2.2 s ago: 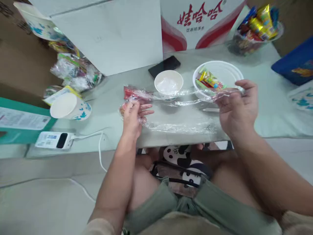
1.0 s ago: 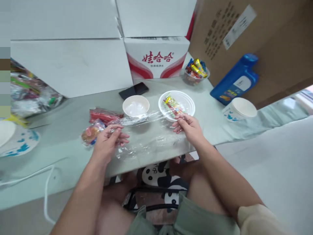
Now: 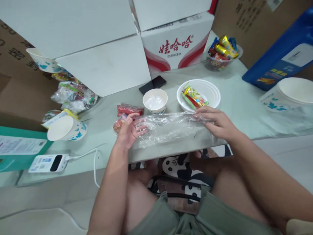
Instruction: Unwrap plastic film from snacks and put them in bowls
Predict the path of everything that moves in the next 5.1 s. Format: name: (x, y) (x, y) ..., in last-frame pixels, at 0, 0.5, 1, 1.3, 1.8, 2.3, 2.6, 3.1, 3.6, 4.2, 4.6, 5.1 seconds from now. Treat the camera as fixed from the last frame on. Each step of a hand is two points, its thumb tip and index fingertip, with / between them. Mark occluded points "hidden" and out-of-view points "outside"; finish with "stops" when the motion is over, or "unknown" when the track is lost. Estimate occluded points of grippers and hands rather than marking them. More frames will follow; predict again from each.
clear plastic film sheet: (166, 128) (171, 132) (162, 118) (174, 134) (168, 143) (169, 149) (169, 139) (169, 130) (169, 137) (169, 137) (168, 132) (162, 89)
left hand: (134, 117)/(137, 116) (147, 128)/(145, 120) (128, 126)/(136, 113) (168, 132)/(167, 126) (154, 129)/(155, 120) (145, 122)/(152, 134) (156, 134)/(154, 121) (159, 133)/(158, 129) (148, 126)/(148, 129) (158, 132)/(156, 128) (168, 137)/(170, 129) (155, 122)/(152, 122)
right hand: (201, 122)/(192, 120) (205, 112)/(206, 119) (170, 131)/(178, 129) (168, 129)/(180, 131) (175, 121)/(186, 124) (190, 125)/(186, 131) (179, 130)/(182, 117) (176, 127)/(180, 125) (189, 132)/(183, 139) (175, 139)/(180, 143) (172, 136)/(173, 124) (168, 97)/(167, 95)

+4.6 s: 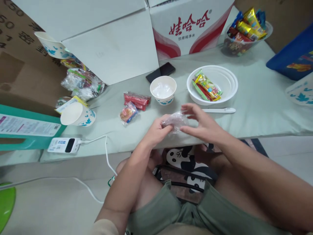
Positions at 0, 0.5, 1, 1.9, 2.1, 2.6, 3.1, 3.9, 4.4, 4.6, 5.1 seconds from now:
clear plastic film sheet: (175, 122) (171, 74) hidden hidden hidden hidden hidden hidden hidden hidden hidden
blue and pink snack packets: (129, 114) (129, 114) (129, 111) (166, 116) (170, 118) (170, 114) (173, 118) (174, 120) (169, 120) (171, 122) (173, 122)
clear plastic film wrap: hidden hidden hidden (167, 115) (172, 116) (173, 113) (176, 117) (176, 118) (169, 118) (167, 120) (176, 123)
white utility knife: (219, 110) (219, 110) (219, 110) (206, 116) (206, 115) (187, 121) (205, 115) (227, 122) stops
left hand: (174, 127)/(177, 120) (162, 111)/(159, 111) (128, 112)/(125, 109) (170, 121)/(169, 110) (176, 120)/(167, 106) (176, 118)/(162, 109) (169, 122)/(165, 112) (166, 116)/(165, 119) (165, 117)/(163, 119) (159, 113)/(158, 119) (150, 115)/(151, 114)
right hand: (180, 126)/(180, 114) (177, 83)/(177, 82) (143, 79)/(151, 83) (211, 118)/(208, 111) (209, 117)/(206, 115) (187, 123)/(190, 133) (206, 117)/(203, 114) (185, 121)/(184, 120) (177, 123)/(173, 119) (180, 122)/(183, 124) (209, 118)/(204, 111)

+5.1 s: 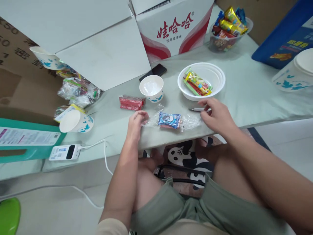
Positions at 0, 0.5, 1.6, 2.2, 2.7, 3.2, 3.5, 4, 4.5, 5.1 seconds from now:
blue and pink snack packets: (169, 120) (171, 119) (166, 119) (167, 120) (163, 116) (161, 125) (171, 137) (170, 113) (171, 117) (171, 113)
clear plastic film wrap: (171, 120) (164, 119) (165, 118) (161, 121) (164, 118) (160, 126) (165, 131) (165, 113) (165, 131) (157, 131)
left hand: (145, 115)/(146, 114) (143, 110)/(142, 114) (155, 117)/(155, 120) (155, 118)/(154, 118) (151, 115)/(153, 115) (147, 124)/(146, 127) (141, 121)/(142, 125) (140, 116)/(141, 118) (125, 109)/(131, 116) (147, 119)/(147, 120)
right hand: (202, 112)/(196, 106) (188, 111)/(186, 112) (183, 114)/(177, 106) (181, 114)/(176, 111) (179, 119)/(170, 109) (178, 133)/(181, 135) (174, 133)/(175, 133) (186, 102)/(183, 105) (183, 116)/(183, 119) (173, 124)/(169, 108)

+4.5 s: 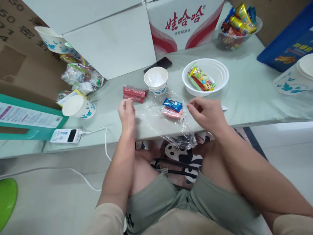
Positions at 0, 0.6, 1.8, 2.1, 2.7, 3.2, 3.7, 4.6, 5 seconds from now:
blue and pink snack packets: (173, 108) (172, 106) (208, 78) stops
clear plastic film wrap: (165, 122) (158, 121) (149, 122) (167, 119) (175, 114) (171, 106) (172, 110) (174, 144) (184, 112)
left hand: (129, 97)/(133, 105) (149, 108)/(149, 109) (126, 106)/(131, 114) (141, 106)/(137, 110) (154, 106)/(153, 110) (149, 111)/(147, 117) (151, 108)/(147, 102) (150, 110)/(154, 104) (179, 124)/(180, 109)
right hand: (184, 108)/(183, 112) (173, 116)/(171, 101) (176, 98)/(174, 104) (208, 86)/(205, 87) (199, 111)/(195, 109) (201, 128)/(191, 109) (197, 110)/(198, 97) (186, 123)/(189, 123) (181, 113)/(183, 113)

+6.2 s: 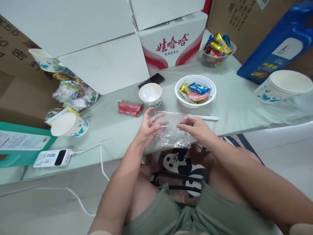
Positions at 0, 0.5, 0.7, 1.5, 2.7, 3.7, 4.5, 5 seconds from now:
small white paper cup with blue print: (151, 95) (151, 95) (151, 95) (151, 95) (151, 99) (223, 73) (222, 59) (222, 51)
left hand: (165, 128)/(160, 113) (158, 124)/(157, 123) (156, 121)/(155, 126) (170, 134)/(177, 126) (137, 117)/(134, 116) (153, 113)/(152, 112) (149, 108)/(150, 108) (136, 116)/(131, 117)
right hand: (176, 126)/(180, 125) (179, 126)/(178, 121) (183, 120)/(181, 125) (174, 130)/(174, 123) (143, 94)/(144, 95) (221, 77)/(220, 75) unknown

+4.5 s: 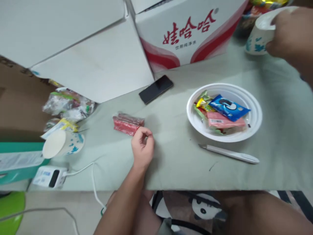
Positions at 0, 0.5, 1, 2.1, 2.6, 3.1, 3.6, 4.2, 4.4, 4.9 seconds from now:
small white paper cup with blue print: (280, 53) (282, 37) stops
white utility knife: (230, 154) (230, 154) (211, 155) (200, 149) (193, 156) (177, 165) (198, 157) (221, 151) (231, 155) (260, 169)
red snack pack in plastic film: (128, 124) (124, 131) (164, 149) (167, 139) (168, 136) (166, 141) (163, 145) (167, 144) stops
left hand: (149, 134)/(150, 135) (131, 143)/(124, 146) (146, 165)/(151, 147) (161, 147)/(159, 142) (170, 152)/(163, 139) unknown

